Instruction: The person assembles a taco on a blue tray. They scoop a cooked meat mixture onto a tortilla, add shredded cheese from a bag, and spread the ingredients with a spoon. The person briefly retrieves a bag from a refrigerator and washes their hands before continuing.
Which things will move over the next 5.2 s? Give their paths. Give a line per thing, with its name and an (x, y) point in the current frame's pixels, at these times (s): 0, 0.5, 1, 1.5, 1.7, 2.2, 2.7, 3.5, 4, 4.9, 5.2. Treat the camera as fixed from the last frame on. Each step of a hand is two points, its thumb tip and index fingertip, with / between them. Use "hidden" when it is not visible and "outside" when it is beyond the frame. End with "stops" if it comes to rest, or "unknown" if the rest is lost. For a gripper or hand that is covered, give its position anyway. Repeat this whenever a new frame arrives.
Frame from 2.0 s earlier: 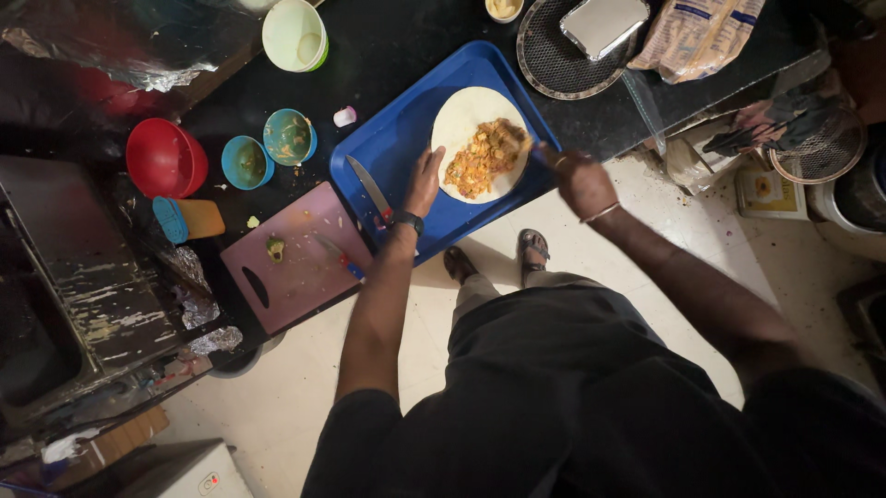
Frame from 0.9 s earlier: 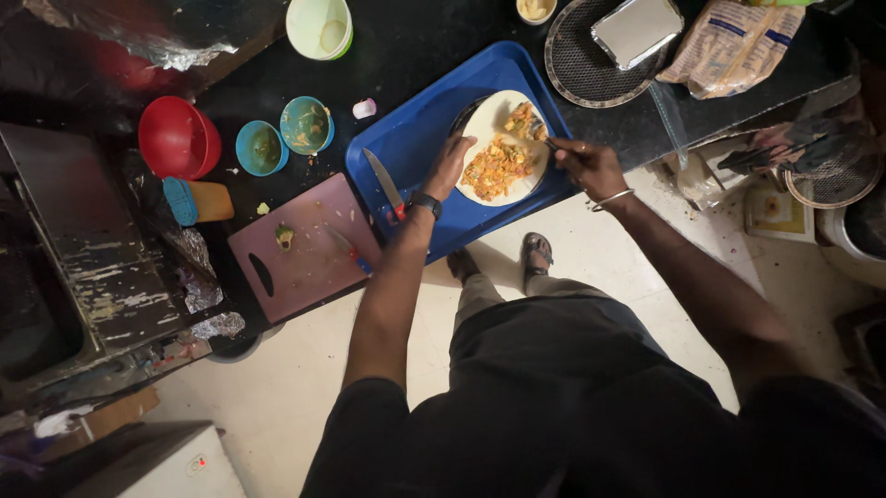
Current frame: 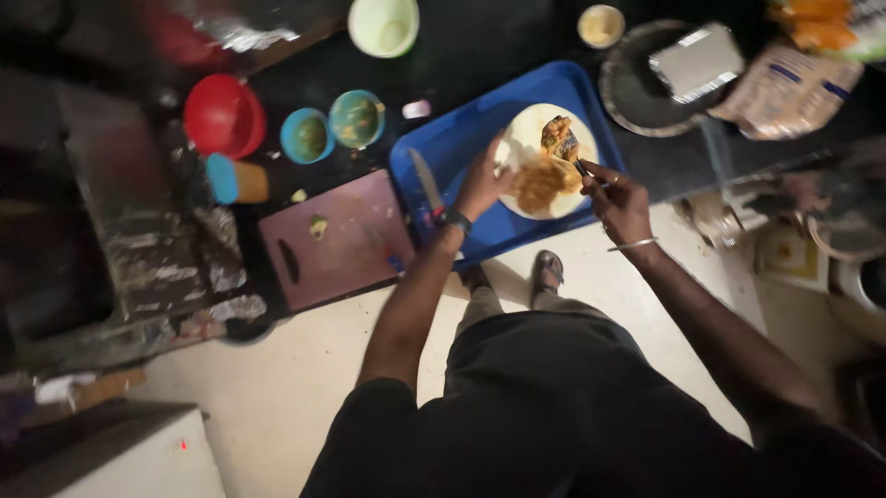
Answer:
black-handled spoon: (572, 155) (381, 126) (387, 119) (390, 132) stops
left hand: (512, 167)/(502, 128) (427, 268)/(423, 251) (401, 244)/(393, 230) (435, 225)/(423, 212) (456, 217)/(440, 200) (493, 205)/(488, 188) (546, 238)/(545, 226) outside outside outside outside
right hand: (582, 180)/(579, 164) (418, 141)/(385, 118) (408, 133)/(391, 109) (567, 89)/(568, 68) (586, 100)/(587, 80) (698, 112)/(717, 88) (761, 216)/(784, 201) outside outside outside outside

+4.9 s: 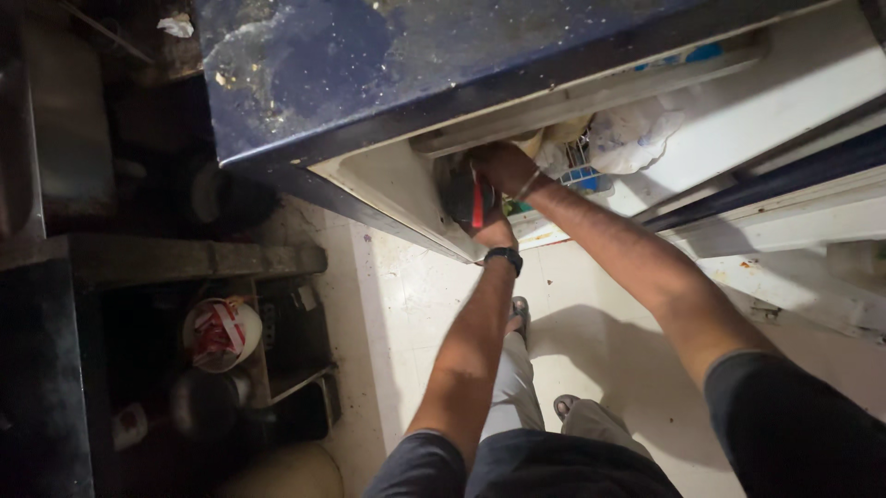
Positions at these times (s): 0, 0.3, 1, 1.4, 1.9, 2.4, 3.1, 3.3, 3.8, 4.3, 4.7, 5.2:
white cheese bag with red strip: (478, 202) (509, 220) (610, 317) (730, 474) outside outside outside outside outside outside outside outside
pale yellow cheese block: hidden hidden (606, 309) (715, 441) outside outside outside outside outside outside stops
dark jar with black lid: (461, 198) (476, 215) (494, 189) (511, 164) (511, 164) hidden hidden hidden hidden hidden hidden hidden
left hand: (497, 183)/(465, 178) (498, 199)/(474, 194) (518, 263)/(597, 257) (633, 349)/(658, 314) (827, 466)/(858, 495) outside outside outside outside outside outside outside
right hand: (470, 161)/(463, 156) (508, 195)/(495, 186) (632, 406)/(630, 386) outside outside outside outside outside outside outside outside outside

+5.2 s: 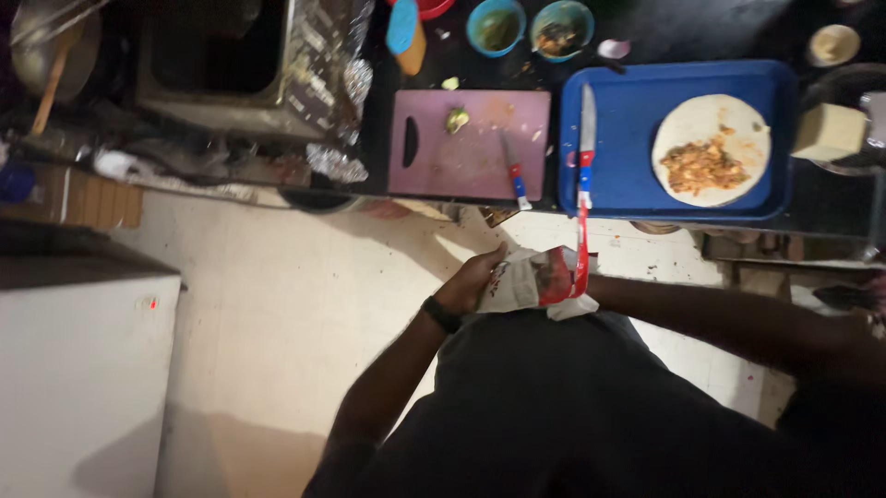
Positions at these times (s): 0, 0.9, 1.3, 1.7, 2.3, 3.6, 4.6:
white cheese bag with red strip: (536, 281) (534, 267) (537, 271) (549, 262) (567, 183) (696, 96) (710, 88)
handful of small cheese pieces: hidden hidden hidden hidden (672, 161) (742, 148) hidden
left hand: (504, 244)/(533, 257) (520, 233)/(539, 255) (523, 238)/(544, 261) (531, 236)/(551, 253) (544, 151)/(556, 167) outside/(720, 6) (700, 8)/(725, 24)
right hand: (521, 290)/(515, 268) (536, 288)/(523, 273) (548, 280)/(533, 267) (566, 266)/(551, 255) (681, 123)/(677, 145) (760, 133)/(747, 137) (823, 125)/(815, 143)

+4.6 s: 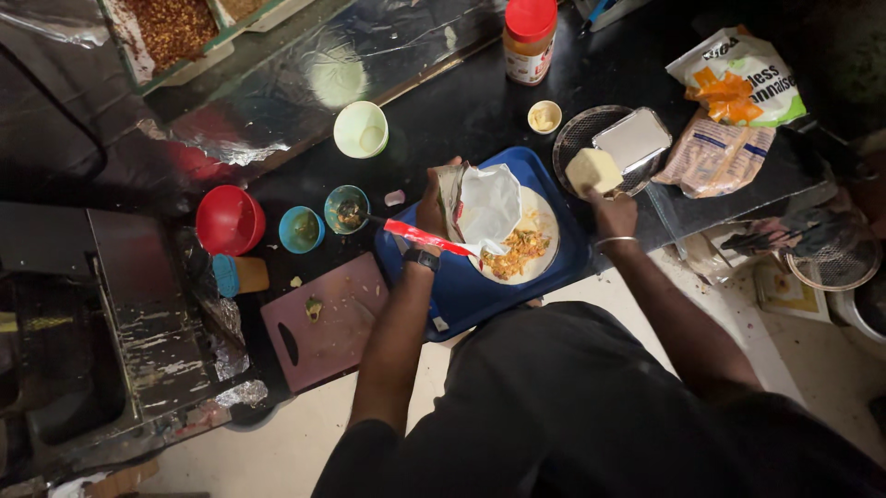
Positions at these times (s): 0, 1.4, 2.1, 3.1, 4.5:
white cheese bag with red strip: (478, 208) (513, 187) (493, 131) hidden hidden
handful of small cheese pieces: hidden hidden (786, 313) outside outside
left hand: (427, 169)/(460, 159) (471, 166)/(501, 155) (502, 120)/(468, 84) outside unknown
right hand: (584, 181)/(596, 186) (528, 185)/(535, 184) outside/(802, 257) outside unknown

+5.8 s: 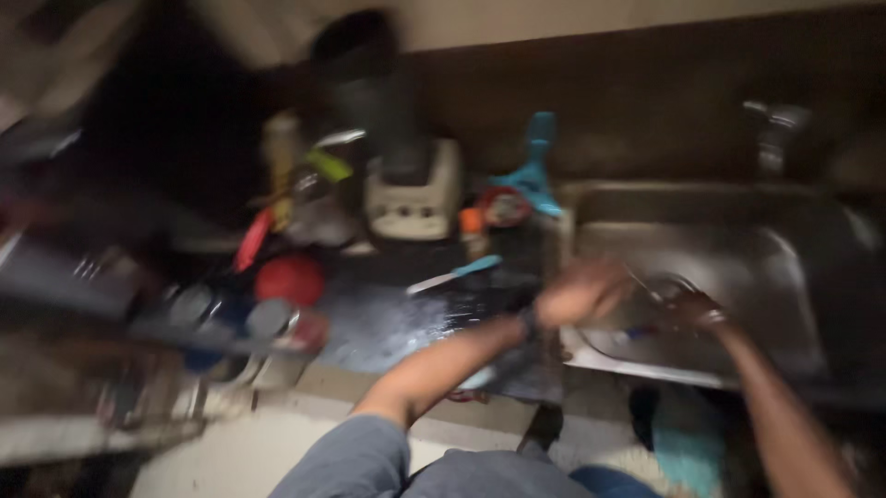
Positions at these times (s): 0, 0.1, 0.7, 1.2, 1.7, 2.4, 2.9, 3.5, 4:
left hand: (622, 294)/(634, 275) (531, 354)/(540, 345) outside outside outside outside outside outside outside
right hand: (655, 304)/(663, 308) (651, 289)/(658, 293) (292, 416)/(315, 408) (213, 475)/(221, 463) outside outside outside outside outside

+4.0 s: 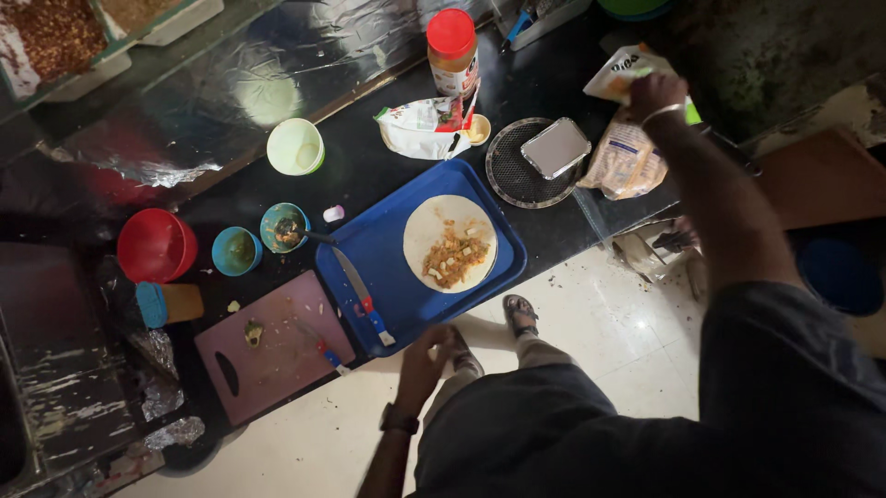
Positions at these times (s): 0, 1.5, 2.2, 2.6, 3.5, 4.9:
white, green and orange mayonnaise pouch: (641, 80) (541, 312) (593, 336) (629, 325) (660, 298) (547, 293)
left hand: (449, 342)/(446, 328) (528, 384)/(521, 333) (535, 406)/(518, 380) (572, 404)/(569, 384) (568, 380)/(518, 360) (564, 313)/(575, 286)
right hand: (617, 113)/(644, 84) (569, 285)/(569, 282) (660, 276)/(662, 261) (678, 241)/(689, 220) (733, 237)/(736, 210) (506, 246)/(522, 243)

